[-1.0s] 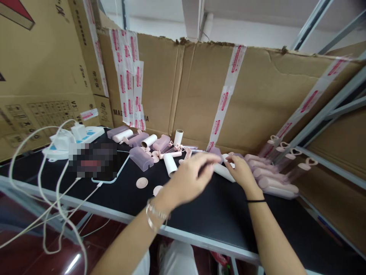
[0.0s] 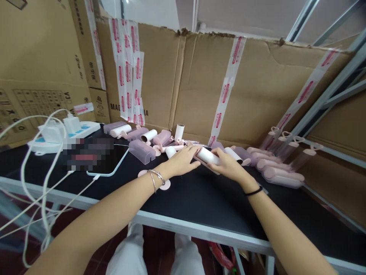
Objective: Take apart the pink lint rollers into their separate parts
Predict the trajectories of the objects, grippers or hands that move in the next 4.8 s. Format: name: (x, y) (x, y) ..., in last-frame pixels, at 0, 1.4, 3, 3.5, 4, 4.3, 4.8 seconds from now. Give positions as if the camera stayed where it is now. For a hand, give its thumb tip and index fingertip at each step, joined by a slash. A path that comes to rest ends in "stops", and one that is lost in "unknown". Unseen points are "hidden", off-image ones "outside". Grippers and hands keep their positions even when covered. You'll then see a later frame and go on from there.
white lint roll with pink end caps: (208, 157) (176, 127) (163, 124) (174, 132) (172, 135) (177, 137) (180, 145)
pink roller bracket: (198, 157) (183, 131) (171, 126) (185, 133) (182, 136) (187, 138) (187, 146)
clear handle with heart loop: hidden hidden (190, 143) (202, 135) (222, 140) (210, 145) (203, 154)
pink roller bracket: hidden (194, 151) hidden (205, 154) stops
left hand: (198, 162)/(203, 148) (174, 129)/(180, 132) (162, 124)/(170, 129) (181, 133)/(183, 135) (184, 136)/(182, 136) (187, 136)/(185, 137) (189, 138)/(187, 138)
right hand: (210, 164)/(210, 155) (195, 156)/(195, 157) (194, 145)/(195, 140) (200, 133)/(204, 130) (225, 143)/(229, 147) (210, 156)/(213, 150) (207, 160)/(207, 154)

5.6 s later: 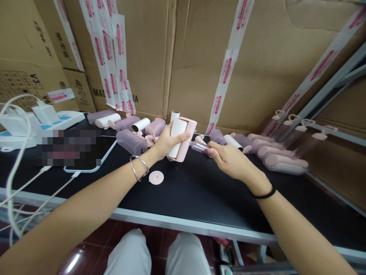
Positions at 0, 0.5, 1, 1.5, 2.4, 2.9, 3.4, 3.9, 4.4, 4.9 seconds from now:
white lint roll with pink end caps: (177, 137) (178, 139) (179, 140) (176, 135) (179, 137) (179, 139) (178, 134) (179, 135) (182, 138) (184, 141)
pink roller bracket: (186, 141) (187, 144) (187, 143) (186, 138) (188, 141) (188, 144) (189, 137) (190, 138) (192, 142) (194, 146)
left hand: (189, 134)/(185, 127) (192, 136)/(188, 130) (193, 135)/(189, 128) (191, 127)/(186, 126) (195, 133)/(189, 127) (195, 134)/(189, 127) (194, 124)/(188, 125) (195, 126)/(190, 130) (199, 133)/(193, 128) (202, 136)/(195, 129)
right hand: (207, 149)/(205, 151) (208, 151)/(205, 151) (209, 151)/(207, 155) (202, 158)/(205, 153) (208, 156)/(206, 147) (208, 160)/(209, 156) (207, 155)/(210, 148) (210, 151)/(210, 144) (210, 156)/(209, 147) (208, 156)/(209, 146)

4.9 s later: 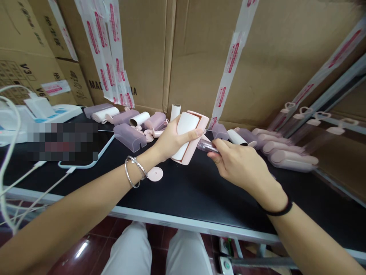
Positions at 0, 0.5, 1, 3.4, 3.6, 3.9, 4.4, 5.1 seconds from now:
white lint roll with pink end caps: (184, 135) (204, 112) (200, 119) hidden hidden hidden hidden hidden
pink roller bracket: (195, 141) (214, 119) (212, 124) hidden (324, 175) stops
clear handle with heart loop: (208, 147) (221, 132) (223, 133) hidden outside stops
translucent purple roller cover: (129, 137) (129, 137) (126, 138) hidden (320, 182) stops
white lint roll with cardboard core: hidden (198, 141) (198, 141) (198, 141) (198, 141) (198, 141) (192, 140) (184, 138)
round pink end cap: (155, 174) (155, 174) (155, 174) (155, 174) (155, 174) (155, 174) (164, 168) (172, 127)
left hand: (204, 130)/(197, 122) (165, 104)/(162, 102) (142, 128)/(137, 117) (196, 150)/(200, 143) (186, 134)/(190, 130) (166, 127)/(167, 125) (162, 174)/(166, 168) (178, 125)/(181, 125)
right hand: (210, 152)/(211, 141) (221, 136)/(223, 135) (220, 136)/(220, 135) unknown

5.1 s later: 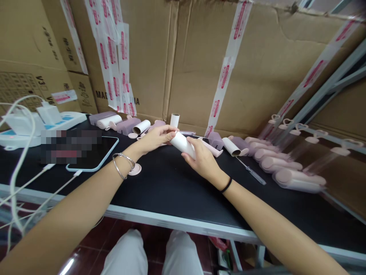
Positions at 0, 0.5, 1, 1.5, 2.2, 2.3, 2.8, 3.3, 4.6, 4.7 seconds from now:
white lint roll with cardboard core: (183, 144) (184, 143) (188, 144) (189, 145) (199, 136) (201, 137) (191, 144) (191, 145) (180, 144) (180, 144)
pink roller bracket: (211, 149) (211, 149) (211, 149) (211, 149) (211, 149) (211, 149) (211, 149) (211, 149) (200, 135) (194, 138)
round pink end cap: (173, 134) (175, 134) (180, 131) (181, 130) hidden hidden hidden hidden hidden hidden
round pink end cap: (135, 170) (135, 170) (135, 170) (135, 170) (135, 170) (131, 170) (174, 148) (173, 149) hidden hidden
left hand: (178, 133)/(180, 133) (169, 122)/(180, 123) (179, 132)/(187, 124) (180, 132)/(185, 123) unknown
right hand: (184, 154)/(185, 139) (183, 152)/(186, 138) (187, 150)/(189, 138) (195, 144)/(189, 142) (202, 135)/(201, 135) (202, 136)/(203, 136) (184, 149)/(197, 138) (184, 152)/(193, 140) (199, 137)/(197, 134) (196, 140)/(193, 139)

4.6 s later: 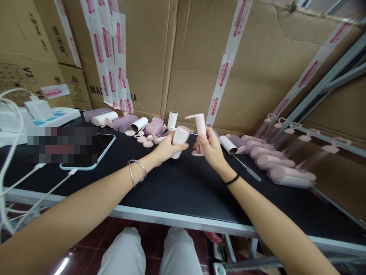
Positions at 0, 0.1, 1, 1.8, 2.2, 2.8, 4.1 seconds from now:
white lint roll with cardboard core: (180, 141) (179, 141) (174, 137) (175, 135) (174, 129) (175, 128) (168, 128)
pink roller bracket: (201, 132) (194, 136) (184, 137) (185, 137) (184, 132) (188, 128) (205, 123)
left hand: (190, 145)/(185, 134) (190, 143)/(185, 132) (181, 130)/(180, 136) (183, 129)/(180, 132) (182, 124)/(177, 126) (183, 122)/(182, 121) (173, 116)/(173, 126)
right hand: (199, 135)/(196, 132) (195, 138)/(192, 136) (178, 147)/(177, 144) (177, 149)/(179, 141) (175, 146)/(178, 136) (178, 147)/(181, 128) (198, 137)/(196, 135)

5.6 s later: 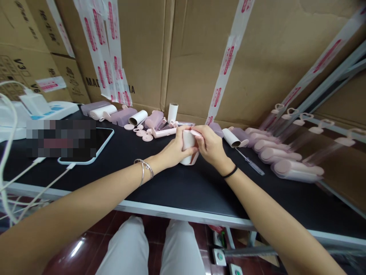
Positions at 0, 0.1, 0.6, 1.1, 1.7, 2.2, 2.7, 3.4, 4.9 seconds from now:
white lint roll with cardboard core: (188, 147) (188, 147) (189, 147) (172, 131) (156, 128) (166, 138) (161, 132) (155, 123) (169, 136)
pink roller bracket: (196, 145) (196, 145) (197, 147) (183, 130) (163, 133) (173, 144) (169, 135) (164, 122) (178, 138)
pink roller bracket: (165, 133) (165, 133) (165, 133) (165, 133) (165, 133) (181, 158) stops
clear handle with heart loop: (185, 124) (185, 124) (185, 124) (185, 124) (185, 124) (185, 124) (174, 127) (197, 129) (184, 142)
left hand: (196, 150)/(190, 129) (196, 150)/(190, 129) (198, 152)/(191, 128) (183, 126)/(176, 122) (167, 127)/(163, 122) (176, 135)/(175, 131) unknown
right hand: (197, 137)/(188, 131) (197, 135)/(189, 131) (196, 131)/(189, 129) (218, 123)/(211, 114) (216, 131)/(213, 130) (210, 128)/(205, 126) (176, 128)/(179, 126) (209, 121)/(205, 118) (188, 147)/(192, 147)

